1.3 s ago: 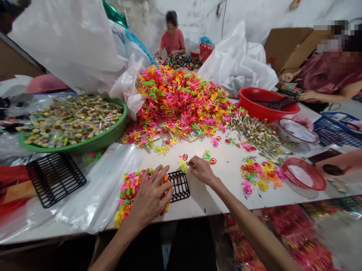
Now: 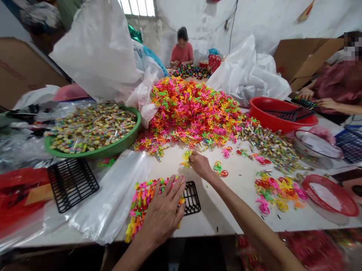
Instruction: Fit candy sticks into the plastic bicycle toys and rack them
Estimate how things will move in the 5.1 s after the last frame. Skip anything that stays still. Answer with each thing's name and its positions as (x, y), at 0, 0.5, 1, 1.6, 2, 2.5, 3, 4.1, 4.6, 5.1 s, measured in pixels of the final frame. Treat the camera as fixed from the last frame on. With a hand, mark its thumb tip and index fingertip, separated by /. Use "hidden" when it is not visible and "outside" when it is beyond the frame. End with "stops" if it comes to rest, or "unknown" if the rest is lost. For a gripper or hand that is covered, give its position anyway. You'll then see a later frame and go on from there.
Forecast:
yellow and pink toy bicycle: (186, 159) (186, 159) (186, 159) (186, 159) (186, 159) (186, 159) (186, 159) (221, 183) (225, 187) (225, 187)
yellow and green toy bicycle: (189, 154) (207, 182) (200, 199) (185, 204) (185, 201) (185, 201) (185, 201) hidden hidden hidden
orange toy bicycle: hidden hidden hidden hidden hidden (208, 176) (190, 180) hidden hidden hidden
pink and red toy bicycle: hidden hidden hidden hidden hidden (226, 174) (226, 174) (226, 174) (207, 194) (197, 204)
right hand: (191, 161)/(190, 163) (202, 187)/(200, 189) (189, 205)/(191, 201) (188, 208)/(186, 208) (201, 152)/(200, 152) (203, 186)/(207, 185) (186, 185)/(187, 187) (222, 191)/(215, 189) (214, 189)/(211, 189) (190, 206)/(189, 208)

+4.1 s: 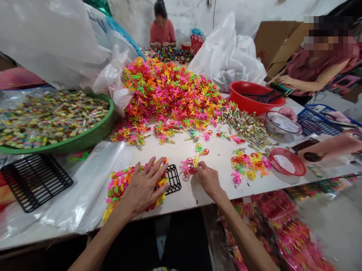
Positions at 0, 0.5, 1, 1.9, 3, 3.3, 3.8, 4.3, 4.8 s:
yellow and pink toy bicycle: (196, 161) (196, 163) (196, 163) (200, 171) (160, 154) hidden hidden hidden hidden
pink and red toy bicycle: (187, 167) (185, 173) (173, 183) (165, 188) (165, 188) (165, 188) (165, 188) hidden hidden
pink and yellow toy bicycle: hidden hidden hidden hidden hidden (165, 136) (180, 175) (171, 176) (169, 176)
right hand: (200, 170)/(195, 169) (193, 169)/(191, 170) (170, 187)/(169, 188) (203, 180)/(201, 177) (168, 166)/(165, 167) (170, 138)/(171, 138) (174, 180)/(174, 181) (174, 174)/(172, 173) (190, 146)/(187, 145)

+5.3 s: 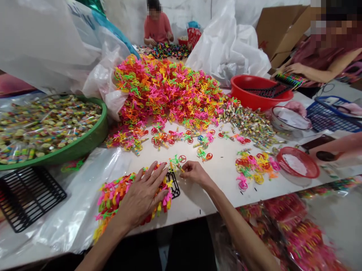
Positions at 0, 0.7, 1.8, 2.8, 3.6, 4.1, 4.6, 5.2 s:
black plastic rack of toy bicycles: (139, 199) (131, 193) (135, 202) (130, 206) (135, 199) (134, 192) (128, 195) (131, 202)
green and red toy bicycle: (188, 137) (188, 137) (190, 167) hidden hidden hidden hidden hidden
green and blue toy bicycle: (203, 141) (203, 141) (203, 141) (198, 143) (185, 155) (173, 165) hidden hidden
pink and red toy bicycle: (176, 135) (176, 135) (176, 135) (176, 135) (176, 135) (176, 135) (176, 135) (185, 162)
right hand: (181, 175)/(183, 171) (169, 171)/(169, 174) (187, 176)/(187, 173) (195, 145)/(196, 146) (183, 162)/(183, 161) (175, 172)/(172, 172) (184, 126)/(179, 124) (191, 171)/(191, 170)

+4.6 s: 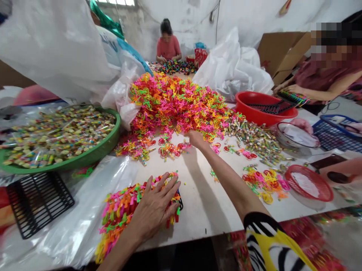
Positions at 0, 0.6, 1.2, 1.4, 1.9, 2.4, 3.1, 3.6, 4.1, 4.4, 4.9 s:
black plastic rack of toy bicycles: (140, 209) (143, 216) (147, 215) (148, 215) (149, 213) (171, 215) stops
pink and red toy bicycle: (185, 146) (192, 176) (188, 196) (187, 203) hidden hidden hidden hidden hidden hidden hidden
clear plastic bag: hidden hidden hidden hidden hidden (74, 222) outside (71, 248) (75, 241) (65, 236) (72, 245)
left hand: (177, 204)/(182, 185) (178, 204)/(183, 185) (177, 203)/(184, 185) (177, 202)/(184, 186) (137, 196)/(137, 176) (104, 205)/(106, 191) (86, 242)/(91, 199) (106, 222)/(106, 203) (69, 201)/(78, 204) (27, 210)/(42, 207) (10, 225)/(27, 222)
right hand: (191, 139)/(186, 137) (197, 186)/(198, 184) (183, 203)/(184, 204) (183, 203)/(183, 208) (179, 231)/(183, 209) (209, 198)/(213, 185) (89, 259)/(102, 232) (105, 208)/(113, 206) (103, 226)/(112, 220) (95, 213)/(113, 192) (86, 196)/(94, 194)

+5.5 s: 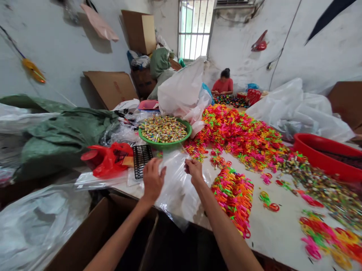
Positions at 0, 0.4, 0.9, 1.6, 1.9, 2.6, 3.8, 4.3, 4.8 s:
black plastic rack of toy bicycles: (232, 199) (232, 199) (232, 199) (232, 199) (232, 199) (232, 199) (241, 250) (241, 266) (234, 266)
clear plastic bag: (180, 188) (175, 180) (180, 168) (198, 201) (224, 193) (250, 143) (233, 220) (228, 218) (224, 235)
left hand: (167, 174)/(169, 171) (186, 180)/(187, 171) (171, 172)/(173, 167) (213, 166)/(208, 172) (235, 141)/(235, 141) (226, 152)/(222, 154) unknown
right hand: (185, 156)/(186, 162) (180, 142)/(185, 149) (226, 156)/(227, 160) (237, 175)/(249, 183) (240, 160)/(248, 162) (266, 174)/(270, 177) (249, 251)/(247, 251) (248, 235)/(253, 240) (242, 238)/(248, 243)

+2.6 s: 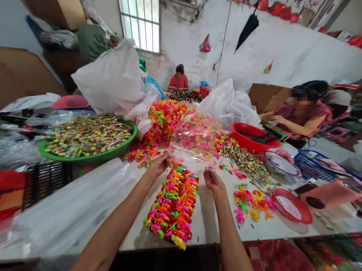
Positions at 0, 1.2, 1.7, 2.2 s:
black plastic rack of toy bicycles: (174, 205) (179, 267) outside outside
clear plastic bag: (193, 139) (180, 226) (171, 231) (165, 256)
right hand: (208, 166)/(211, 169) (194, 253)/(192, 255) (191, 239)/(196, 242) (184, 249)/(190, 251)

